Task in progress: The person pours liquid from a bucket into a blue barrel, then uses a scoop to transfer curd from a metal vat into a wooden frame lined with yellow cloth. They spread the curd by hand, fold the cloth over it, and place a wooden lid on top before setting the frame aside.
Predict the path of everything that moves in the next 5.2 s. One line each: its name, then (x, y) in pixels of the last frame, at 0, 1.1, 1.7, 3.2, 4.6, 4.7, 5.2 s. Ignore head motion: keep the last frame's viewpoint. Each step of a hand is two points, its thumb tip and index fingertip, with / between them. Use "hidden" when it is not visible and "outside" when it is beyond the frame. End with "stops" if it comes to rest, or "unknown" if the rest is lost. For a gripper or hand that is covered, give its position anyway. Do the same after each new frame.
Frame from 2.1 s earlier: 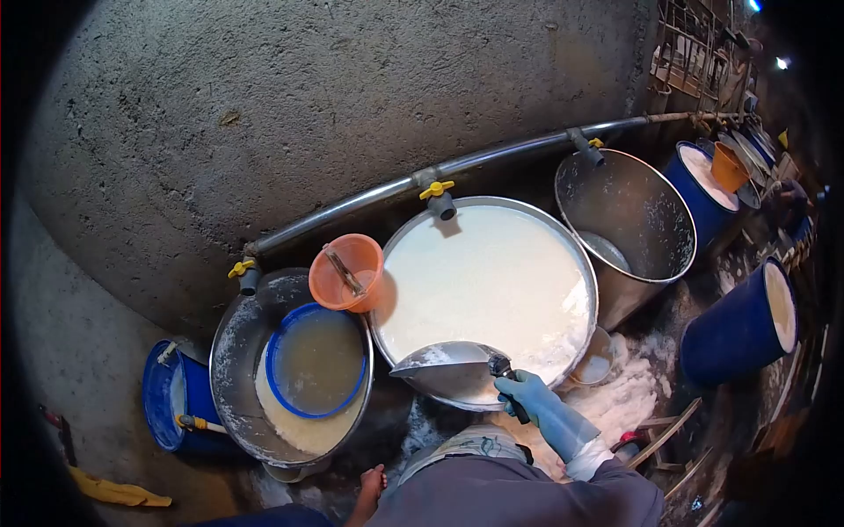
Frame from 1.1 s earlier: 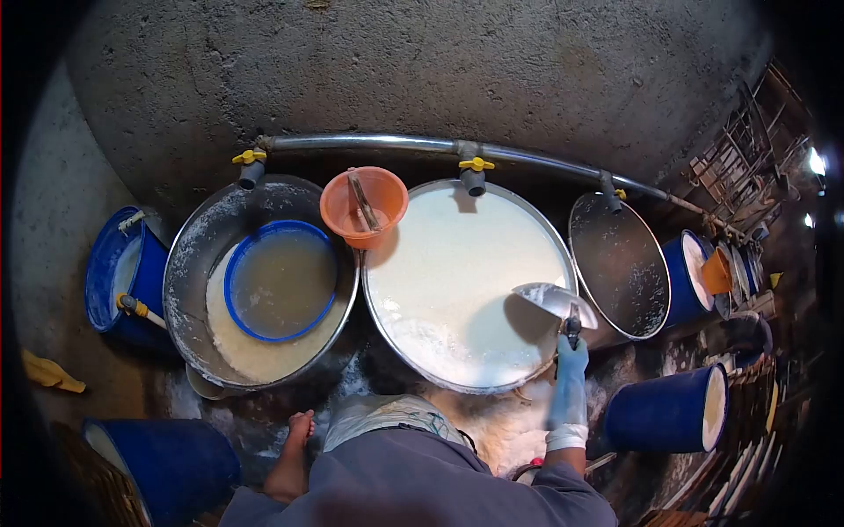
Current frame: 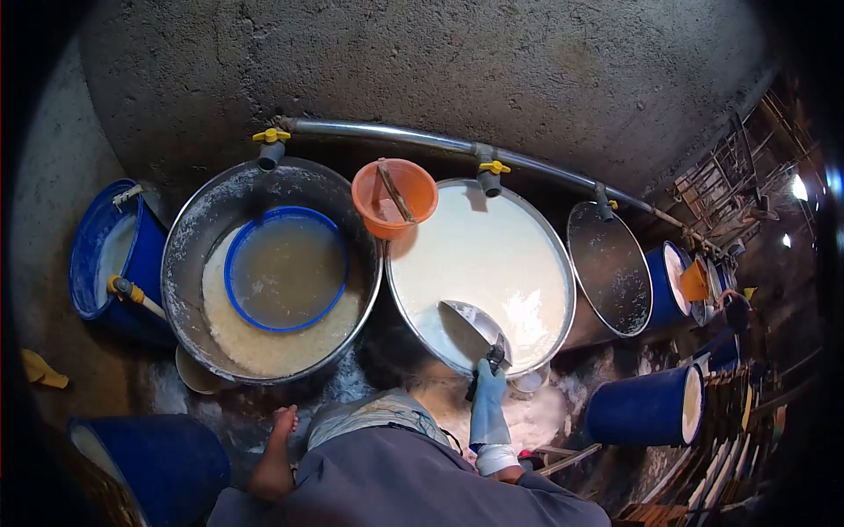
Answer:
metal scoop with black handle: (475, 332) (457, 350) (498, 361) (576, 303) (563, 326) stops
left hand: (295, 401)/(294, 410) (302, 397)/(300, 406) (313, 396)/(311, 403) (327, 391)/(329, 403) (313, 463)/(320, 469) (318, 463)/(325, 469) (373, 473)/(377, 473)
right hand: (483, 355)/(483, 361) (498, 368)/(501, 371) (542, 378)/(546, 381) (581, 301)/(572, 301) (417, 332)/(419, 330) (414, 336)/(415, 335) (399, 382)/(391, 371)

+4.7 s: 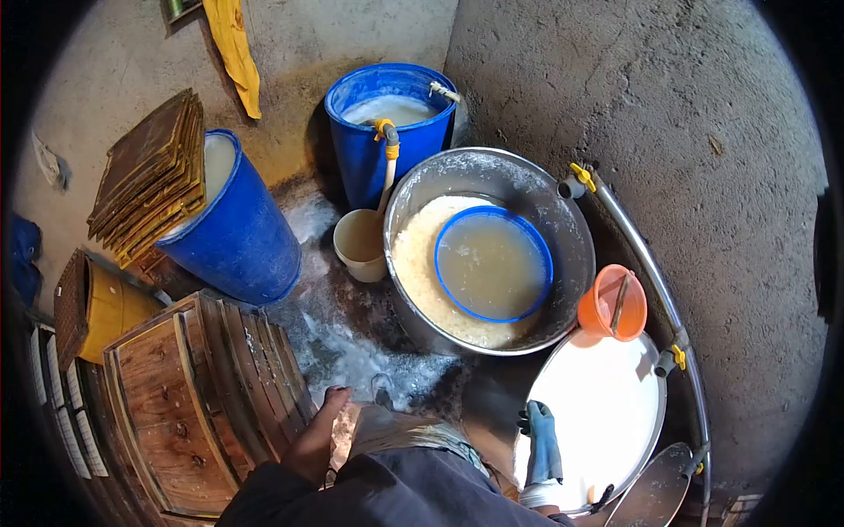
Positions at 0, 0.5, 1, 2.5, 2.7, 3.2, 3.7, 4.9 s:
white plastic bucket: hidden hidden hidden (318, 397) (324, 403) (345, 406) (368, 398) (302, 230)
left hand: (354, 382)/(350, 390) (375, 432)/(374, 435) (352, 484)/(354, 492) (363, 500)/(365, 502) (358, 479)/(360, 483) (342, 430)/(336, 437) (325, 406)/(337, 407) (222, 235)/(247, 252)
right hand: (531, 399)/(530, 399) (487, 412)/(490, 400) (392, 422)/(391, 419) (316, 414)/(319, 402) (326, 416)/(331, 407) (368, 399)/(370, 390) (397, 392)/(395, 384) (357, 196)/(359, 213)

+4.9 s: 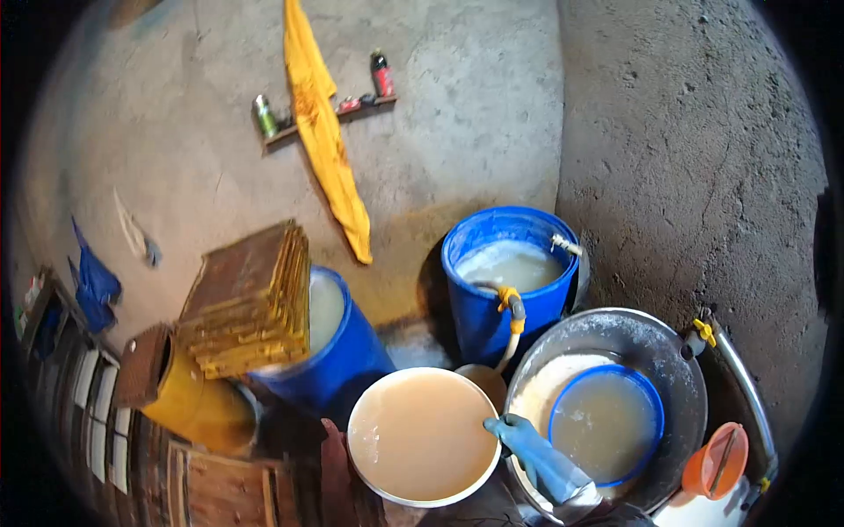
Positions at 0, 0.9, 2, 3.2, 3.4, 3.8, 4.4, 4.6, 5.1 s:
white plastic bucket: (423, 437) (422, 291) (460, 282) (427, 439) (432, 474) (430, 524) outside stops
left hand: (330, 421)/(357, 438) (434, 184)/(432, 193) (490, 196)/(479, 204) (253, 482)/(246, 470) outside unknown
right hand: (490, 416)/(488, 426) (513, 246)/(506, 255) (524, 258)/(515, 265) (435, 418)/(441, 407) (425, 448)/(431, 436) (419, 494)/(421, 487) (433, 482)/(437, 478) (429, 508)/(431, 503) (378, 501)/(379, 490)

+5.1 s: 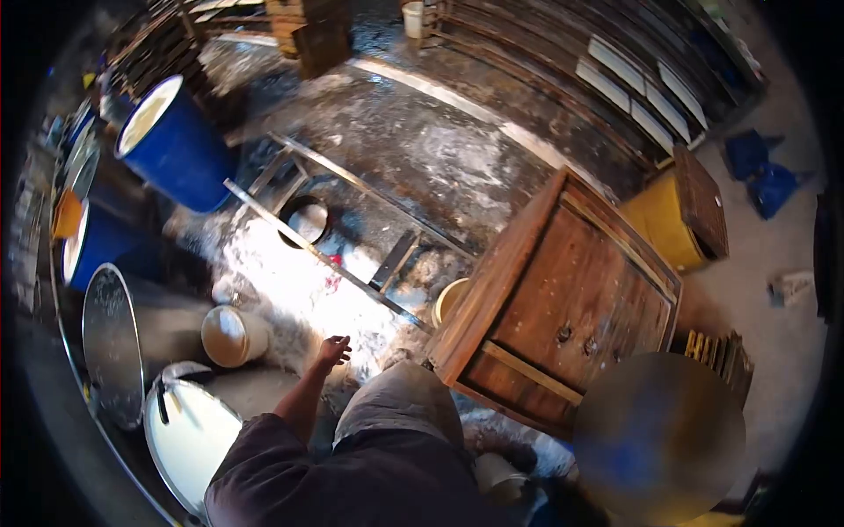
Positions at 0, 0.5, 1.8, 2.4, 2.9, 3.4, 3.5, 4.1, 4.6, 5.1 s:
white plastic bucket: (233, 336) (233, 336) (233, 336) (233, 336) (230, 330) (226, 321) (225, 319) (238, 329) (281, 380) (417, 504)
left hand: (350, 333)/(348, 337) (306, 361)/(310, 363) (196, 350)/(202, 348) (212, 344)/(218, 340) (248, 343)/(253, 344) (248, 343)/(253, 343) (247, 344)/(252, 344) (261, 336)/(265, 332) (315, 367)/(317, 352) (476, 477)/(461, 466)
right hand: (539, 471)/(542, 470) (710, 293)/(717, 285) (179, 218)/(185, 215) (172, 275)/(174, 273) (213, 325)/(212, 327) (210, 331)/(210, 336) (211, 331)/(210, 337) (213, 331)/(216, 333) (247, 409)/(250, 405) outside

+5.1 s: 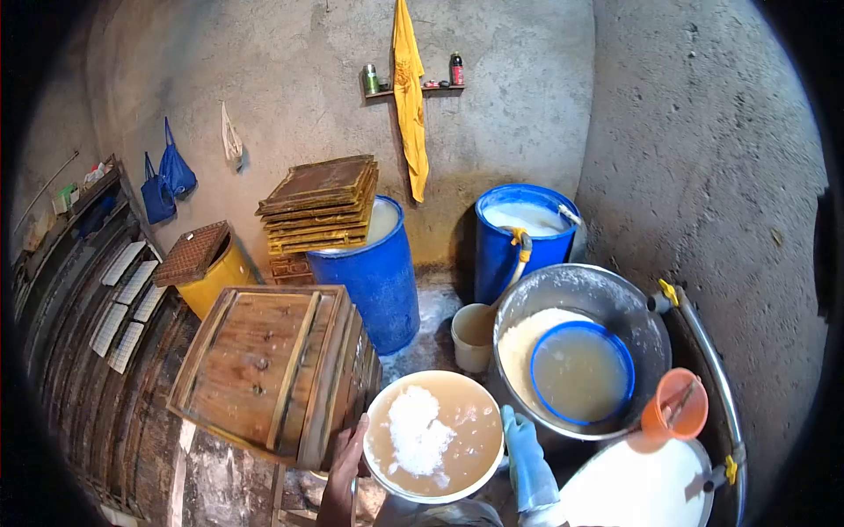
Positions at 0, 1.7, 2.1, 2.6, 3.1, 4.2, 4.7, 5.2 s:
white plastic bucket: (434, 436) (474, 210) (473, 208) (482, 204) (482, 200) (529, 216) (542, 510) outside
left hand: (363, 415)/(375, 426) (486, 147)/(481, 156) (508, 161)/(502, 165) (525, 177)/(518, 178) (527, 177)/(521, 179) (485, 120)/(494, 124) (554, 218)/(555, 224) (608, 379)/(604, 381)
right hand: (507, 406)/(503, 420) (518, 226)/(511, 228) (518, 225)/(509, 224) (522, 219)/(513, 215) (524, 219)/(512, 216) (533, 198)/(540, 208) (479, 402)/(484, 429) outside

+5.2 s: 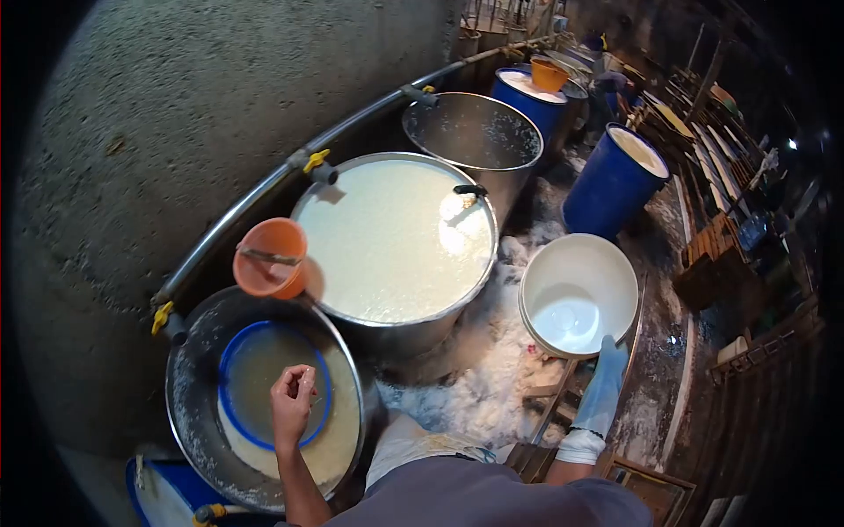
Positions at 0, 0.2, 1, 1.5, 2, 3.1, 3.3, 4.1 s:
metal scoop with black handle: (476, 196) (476, 196) (476, 196) (476, 196) (491, 159) (264, 330) (279, 322) (255, 406)
white plastic bucket: (578, 296) (576, 313) (499, 286) (501, 269) (501, 269) hidden hidden hidden
left hand: (310, 371)/(312, 373) (371, 300)/(372, 303) (465, 229)/(461, 234) (480, 246)/(470, 254) (460, 464)/(465, 462) outside outside outside
right hand: (608, 332)/(612, 326) (597, 322)/(596, 320) (524, 262)/(521, 268) (480, 184)/(473, 192) (478, 161)/(472, 165) (292, 346)/(296, 346) (298, 347)/(300, 348) (278, 415)/(280, 416)

